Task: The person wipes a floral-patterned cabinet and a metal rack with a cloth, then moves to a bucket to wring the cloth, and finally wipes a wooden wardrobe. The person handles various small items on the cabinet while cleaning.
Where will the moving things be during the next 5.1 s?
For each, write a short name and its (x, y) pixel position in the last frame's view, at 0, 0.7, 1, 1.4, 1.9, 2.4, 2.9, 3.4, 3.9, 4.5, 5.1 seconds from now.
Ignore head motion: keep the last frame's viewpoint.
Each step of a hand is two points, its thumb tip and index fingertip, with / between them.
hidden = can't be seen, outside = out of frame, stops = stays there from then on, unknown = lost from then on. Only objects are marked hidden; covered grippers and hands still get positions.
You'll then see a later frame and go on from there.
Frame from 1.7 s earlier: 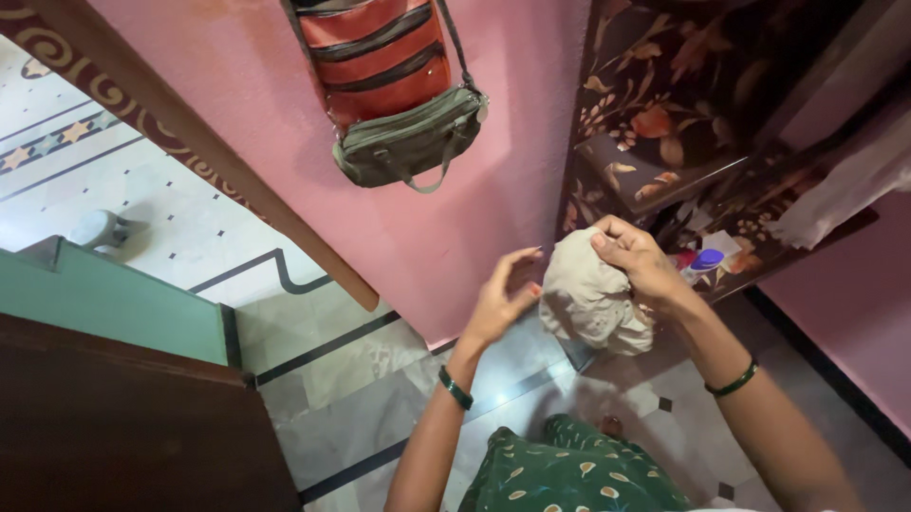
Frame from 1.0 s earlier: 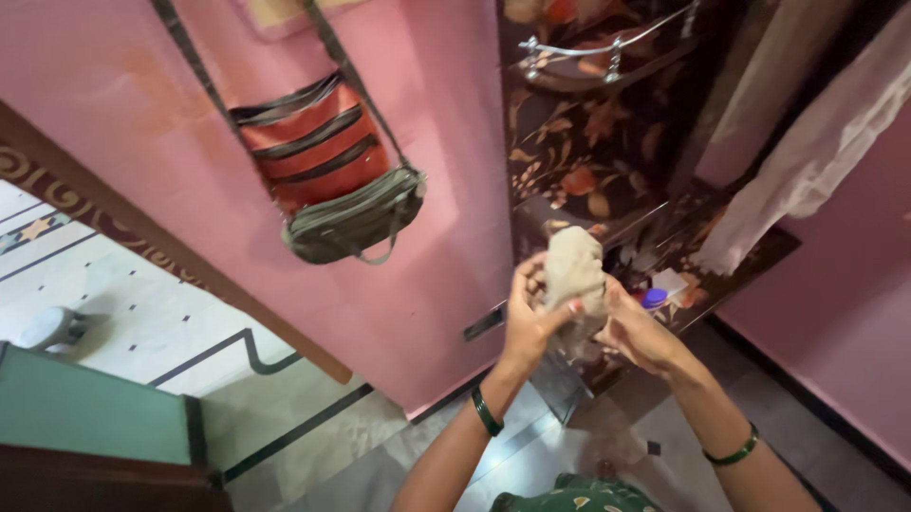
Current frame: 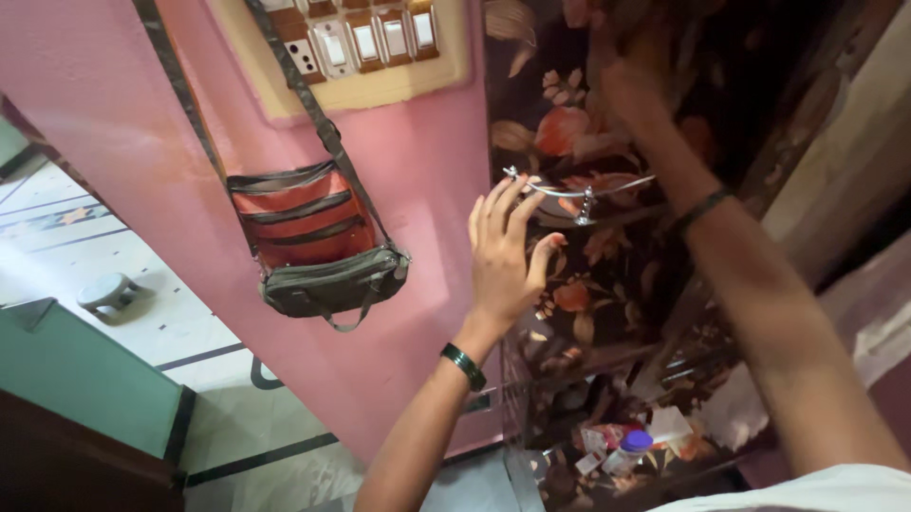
off-white cleaning cloth: (626, 31) (639, 27) (590, 52) (551, 117) (569, 162) (499, 138) (628, 130) (636, 114) (671, 63) (683, 60) (700, 263)
left hand: (556, 237)/(541, 196) (582, 223)/(555, 186) (583, 220)/(559, 185) (583, 222)/(559, 186) (583, 222)/(558, 187) (581, 224)/(551, 188) (582, 227)/(558, 185) stops
right hand: (604, 28)/outside (627, 56)/(651, 13) (573, 71)/(581, 32) (572, 166)/(525, 160) (579, 166)/(557, 153) (527, 159)/(481, 139) (638, 142)/(621, 124) (612, 132)/(605, 115) (684, 107)/(686, 90) (729, 80)/(729, 73) (692, 285)/(703, 263)

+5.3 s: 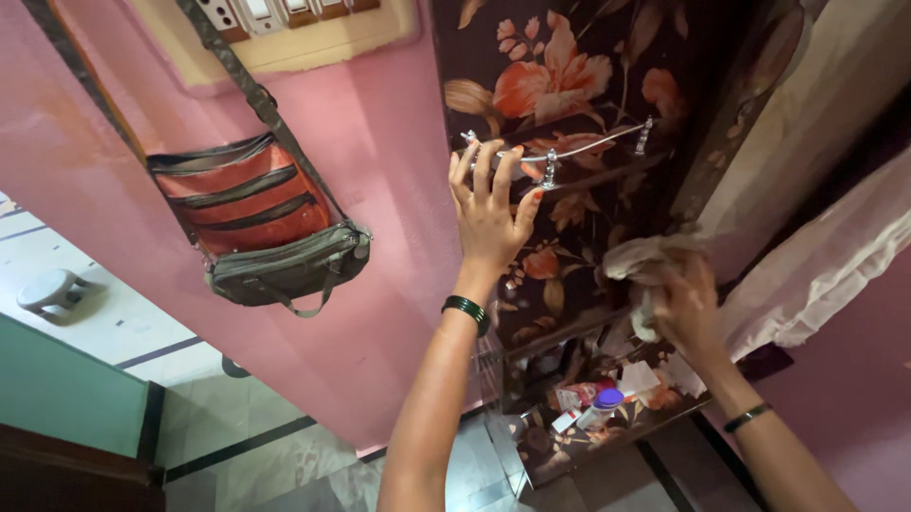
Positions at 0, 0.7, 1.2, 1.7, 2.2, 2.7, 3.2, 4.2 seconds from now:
off-white cleaning cloth: (648, 270) (527, 150) outside (656, 85) (718, 114) (604, 306) (548, 314) (502, 358)
left hand: (541, 190)/(516, 151) (536, 201)/(517, 150) (537, 206)/(523, 165) (539, 204)/(521, 154) (476, 254)/(457, 211) (468, 329)/(461, 305) (445, 351)/(446, 340) (470, 410)/(475, 398)

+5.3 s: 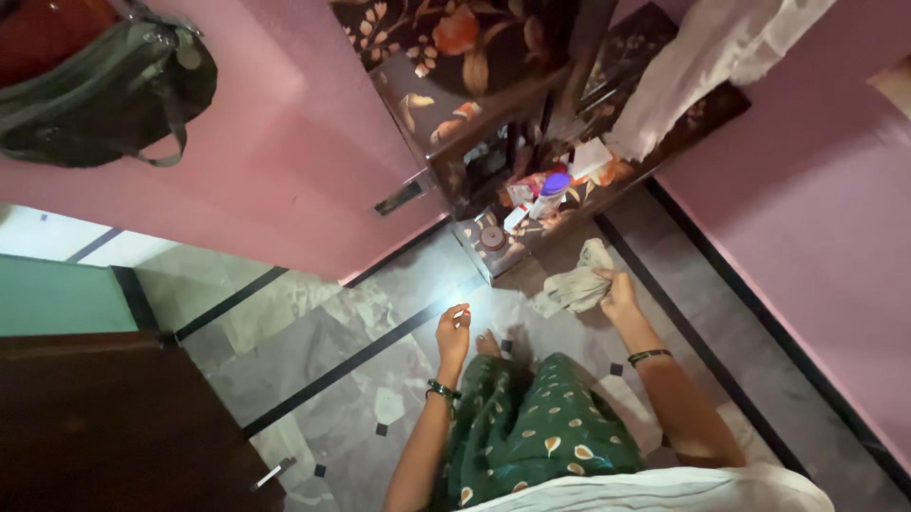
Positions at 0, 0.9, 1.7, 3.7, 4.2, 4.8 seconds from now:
off-white cleaning cloth: (576, 284) (611, 178) (607, 164) stops
left hand: (466, 313)/(466, 304) (459, 283)/(460, 277) (502, 257)/(499, 251) (423, 178)/(416, 165) (488, 256)/(479, 239) (498, 245)/(490, 227)
right hand: (594, 263)/(587, 257) (648, 151)/(667, 147) (549, 217)/(554, 186) outside (560, 221)/(560, 213) (608, 262)/(607, 254)

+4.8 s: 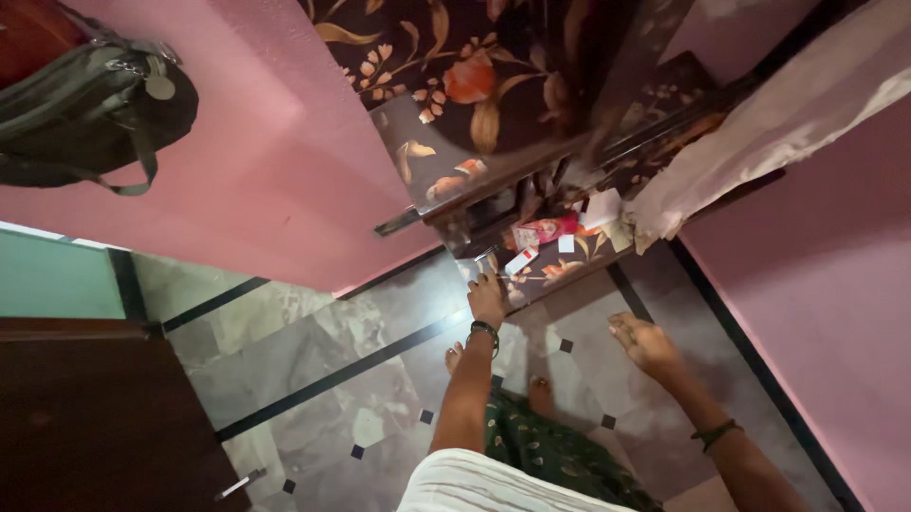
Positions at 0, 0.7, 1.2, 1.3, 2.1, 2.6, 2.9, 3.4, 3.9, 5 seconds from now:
round brown jar: (491, 277) (455, 138) (444, 128) stops
small white and red box: (521, 260) (521, 260) (521, 260) (516, 267) (483, 80) (467, 80) stops
pink and red tube: (545, 230) (545, 230) (545, 230) (545, 230) (545, 230) (545, 230) (541, 235) (568, 221) (578, 173) (491, 4)
left hand: (498, 287)/(491, 267) (477, 153)/(429, 112) (475, 150)/(408, 106) (475, 152)/(409, 110) stops
right hand: (612, 329)/(613, 319) (563, 302)/(557, 292) (533, 274)/(523, 252) (523, 271)/(526, 263) (506, 99)/(493, 44) (546, 240)/(547, 233) (565, 238)/(568, 231) (558, 233)/(551, 224) (560, 187)/(577, 171) (522, 89)/(521, 56)

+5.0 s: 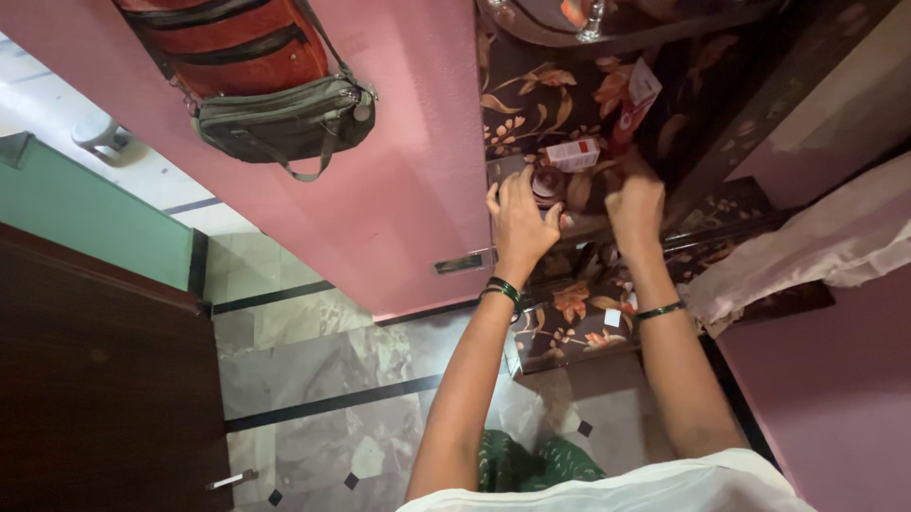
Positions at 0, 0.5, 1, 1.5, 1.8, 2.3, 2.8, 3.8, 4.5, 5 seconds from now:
round brown jar: (547, 185) (546, 184) (550, 190) (587, 151) stops
small white and red box: (572, 155) (614, 171) (642, 171) stops
white folded paper: (650, 289) (650, 289) (650, 289) (650, 289) (650, 289) (650, 289) (644, 296) (583, 230) (559, 203) (560, 177)
slim dark cosmetic tube with pale cap: hidden hidden hidden hidden hidden hidden (631, 312) (593, 230) (571, 201) (562, 205)
left hand: (559, 207)/(528, 167) (560, 206)/(529, 166) (547, 200)/(529, 164) (539, 199)/(529, 167) (544, 200)/(534, 174) (545, 202)/(539, 186) (547, 200)/(540, 186) (533, 196)/(531, 182) (537, 194)/(531, 184) (529, 192)/(526, 175)
right hand: (614, 171)/(620, 146) (623, 196)/(629, 168) (562, 202)/(571, 185) (584, 174)/(582, 154) (560, 357)/(556, 346) (612, 304)/(615, 292) (622, 319)/(634, 310) (617, 239)/(616, 225) (579, 211)/(602, 201) (578, 205)/(584, 199)

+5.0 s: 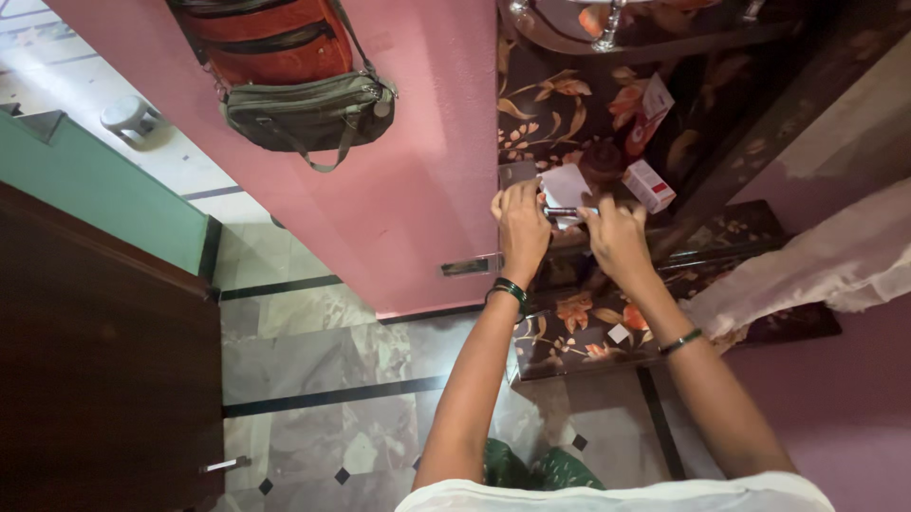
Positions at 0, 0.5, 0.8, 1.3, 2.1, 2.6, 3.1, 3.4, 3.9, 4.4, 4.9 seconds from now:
slim dark cosmetic tube with pale cap: (571, 212) (628, 212) (633, 206) stops
small white square packet: (618, 334) (618, 334) (618, 334) (618, 334) (609, 350) (593, 317) (610, 212) stops
left hand: (539, 197)/(538, 181) (556, 206)/(557, 186) (560, 203)/(560, 185) (567, 206)/(555, 182) (572, 208)/(557, 182) (564, 207)/(548, 176) (558, 209)/(558, 178) (557, 211)/(555, 176) (556, 211)/(555, 176) (544, 206)/(530, 169) (546, 206)/(529, 166)
right hand: (586, 213)/(593, 208) (619, 212)/(633, 206) (627, 211)/(634, 200) (651, 295)/(655, 288) (608, 369)/(596, 347) (608, 325)/(606, 319) (626, 236)/(622, 220) (550, 334)/(552, 327) (532, 327)/(532, 306) (592, 225)/(581, 213) (597, 257)/(594, 247)

